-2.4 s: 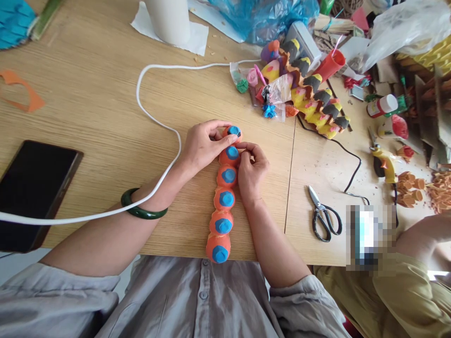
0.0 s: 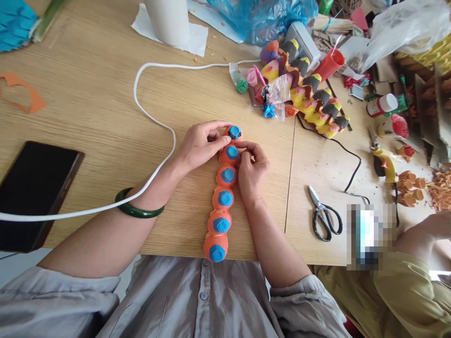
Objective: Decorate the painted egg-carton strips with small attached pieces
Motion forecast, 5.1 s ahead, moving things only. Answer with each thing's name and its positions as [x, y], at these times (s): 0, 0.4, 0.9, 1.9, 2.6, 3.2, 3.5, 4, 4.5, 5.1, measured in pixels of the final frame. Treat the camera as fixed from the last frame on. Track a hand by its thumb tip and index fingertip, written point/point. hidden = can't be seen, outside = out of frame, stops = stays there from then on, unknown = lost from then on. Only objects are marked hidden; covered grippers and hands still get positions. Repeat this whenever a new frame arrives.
orange egg-carton strip with blue dots: [225, 193] [226, 176] stops
small black clay piece: hidden hidden hidden [248, 147] [242, 153] stops
left hand: [230, 139]/[235, 127] [221, 130]/[226, 120] [218, 129]/[225, 124] [246, 150]/[253, 139] [240, 153]/[246, 152] [241, 151]/[244, 149] [240, 145]/[242, 145] [243, 149]/[244, 149] stops
right hand: [244, 152]/[237, 148] [223, 150]/[233, 141] [229, 138]/[232, 130] [249, 151]/[241, 154] [249, 152]/[243, 162] [243, 155]/[240, 155] [238, 158]/[241, 151] [242, 156]/[243, 154] [242, 155]/[243, 156] [240, 157]/[240, 154]

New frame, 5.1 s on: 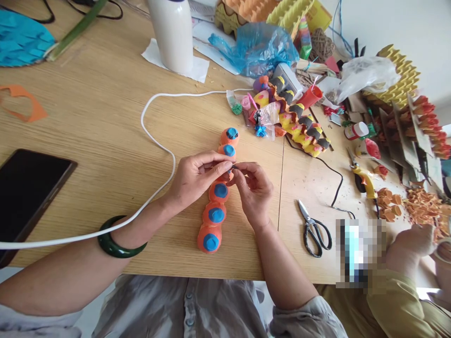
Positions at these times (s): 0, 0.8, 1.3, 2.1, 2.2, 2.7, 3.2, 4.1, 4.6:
small black clay piece: [233, 166] [243, 162] [242, 163] [238, 165] stops
left hand: [236, 163]/[236, 163] [223, 146]/[225, 147] [225, 150]/[224, 157] [234, 167]/[242, 159] [235, 167]/[242, 161] [235, 167]/[236, 168] [230, 158]/[237, 157] [235, 172]/[238, 164] [234, 164]/[236, 164]
right hand: [233, 171]/[234, 168] [247, 163]/[241, 164] [247, 163]/[241, 165] [243, 164]/[237, 169] [242, 166]/[236, 171] [237, 166]/[230, 176] [239, 164]/[232, 171] stops

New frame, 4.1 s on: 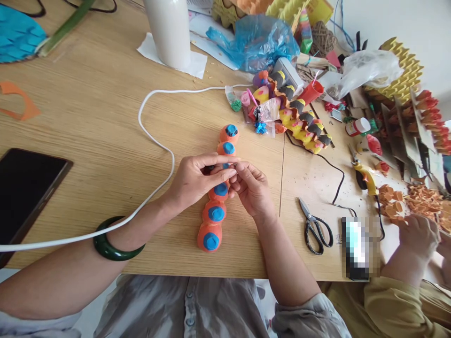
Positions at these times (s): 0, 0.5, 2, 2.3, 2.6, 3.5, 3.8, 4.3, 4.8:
left hand: [235, 170]/[239, 161] [234, 162]/[236, 161] [237, 165]/[237, 165] [235, 164]/[237, 161] [234, 165]/[239, 162] [233, 161]/[234, 161] [231, 164]/[235, 161] [230, 161]/[234, 159] [235, 165]/[240, 161]

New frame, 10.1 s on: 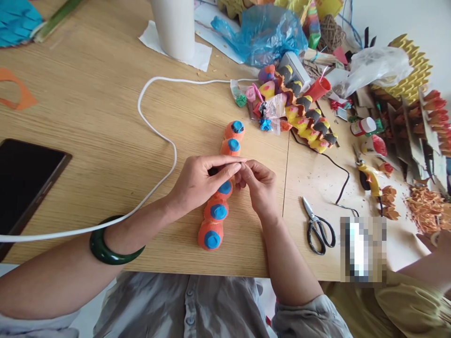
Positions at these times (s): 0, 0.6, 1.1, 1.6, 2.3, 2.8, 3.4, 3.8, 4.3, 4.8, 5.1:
left hand: [245, 163]/[246, 162] [245, 161]/[249, 164] [249, 162]/[247, 169] [248, 161]/[244, 172] [249, 162]/[251, 168] [244, 163]/[247, 161] [247, 163]/[250, 164] [246, 164]/[241, 165] [246, 160]/[245, 166] [243, 163]/[237, 165] [245, 159]/[239, 164]

